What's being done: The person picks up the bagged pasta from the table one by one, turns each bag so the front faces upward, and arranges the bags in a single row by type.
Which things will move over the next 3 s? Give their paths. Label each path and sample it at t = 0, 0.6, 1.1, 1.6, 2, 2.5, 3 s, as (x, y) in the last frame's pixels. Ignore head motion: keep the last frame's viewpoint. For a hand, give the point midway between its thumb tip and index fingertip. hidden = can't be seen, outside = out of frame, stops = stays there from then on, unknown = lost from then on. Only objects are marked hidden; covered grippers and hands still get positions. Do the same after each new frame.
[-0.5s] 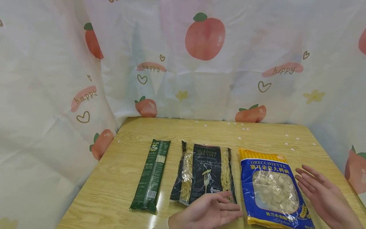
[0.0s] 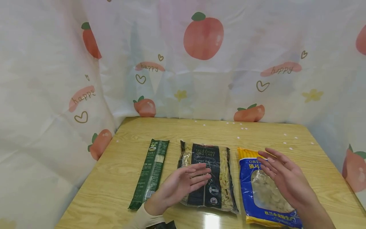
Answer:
left hand: (207, 166) (179, 154) (162, 154) (158, 155) (164, 160) (179, 168) (184, 164)
right hand: (272, 155) (218, 148) (193, 156) (192, 160) (222, 157) (232, 170) (230, 166)

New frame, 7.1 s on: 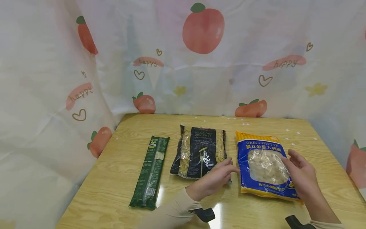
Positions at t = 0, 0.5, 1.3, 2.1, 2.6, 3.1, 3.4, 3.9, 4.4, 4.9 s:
green spaghetti packet: (151, 171) (151, 171) (151, 171) (151, 171) (153, 174) (152, 174) (152, 174) (154, 176) (156, 177) (153, 177)
left hand: (242, 163) (199, 152) (149, 161) (146, 169) (146, 172) (151, 175) (151, 176) (152, 178) (152, 178) (155, 179)
right hand: (291, 151) (228, 145) (173, 176) (165, 181) (168, 178) (166, 178) (171, 178) (164, 182) (165, 180) (158, 181)

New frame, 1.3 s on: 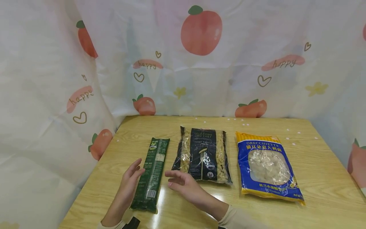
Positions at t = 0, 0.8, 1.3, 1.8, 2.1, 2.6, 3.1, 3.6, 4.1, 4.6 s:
green spaghetti packet: (152, 174) (152, 174) (153, 175) (153, 176) (153, 176) (155, 178) (156, 179) (153, 178) (149, 178) (144, 182)
left hand: (149, 163) (147, 171) (146, 174) (152, 177) (152, 178) (152, 180) (152, 179) (156, 181) (152, 178) (151, 181)
right hand: (173, 177) (166, 183) (168, 180) (167, 180) (172, 180) (164, 184) (165, 182) (159, 183) (152, 185) (149, 193)

